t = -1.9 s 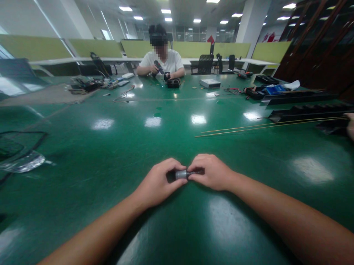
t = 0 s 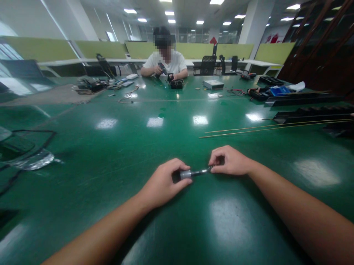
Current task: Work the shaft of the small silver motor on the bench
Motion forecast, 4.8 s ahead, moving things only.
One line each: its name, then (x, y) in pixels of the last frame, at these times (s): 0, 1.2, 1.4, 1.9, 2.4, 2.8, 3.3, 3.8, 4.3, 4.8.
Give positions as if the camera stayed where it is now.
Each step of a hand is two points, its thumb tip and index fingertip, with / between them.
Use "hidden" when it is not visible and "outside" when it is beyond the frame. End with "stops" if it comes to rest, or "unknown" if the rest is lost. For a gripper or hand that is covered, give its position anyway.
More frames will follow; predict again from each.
right hand: (211, 171)/(211, 169) (196, 178)/(192, 175) (196, 177)/(194, 173) (196, 176)/(194, 174) (196, 176)/(194, 174) (200, 177)/(199, 174) (208, 173)/(207, 171) (206, 176)/(205, 172) (196, 177)/(193, 175) (196, 178)/(194, 176)

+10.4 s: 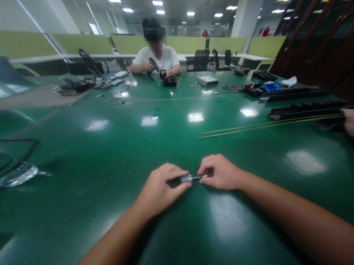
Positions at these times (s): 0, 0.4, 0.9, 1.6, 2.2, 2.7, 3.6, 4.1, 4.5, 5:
right hand: (201, 182)/(200, 179) (200, 183)/(201, 180) (205, 181)/(204, 179) (210, 176)/(210, 174) (195, 180)/(193, 177) (196, 183)/(194, 179) (197, 182)/(195, 179) (199, 181)/(196, 179) (200, 181)/(199, 179) (201, 181)/(201, 179)

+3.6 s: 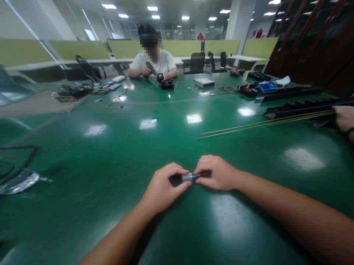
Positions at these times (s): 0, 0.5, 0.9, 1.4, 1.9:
right hand: (198, 181)/(195, 178) (199, 180)/(196, 178) (200, 180)/(199, 178) (201, 180)/(201, 177) (210, 173)/(210, 171)

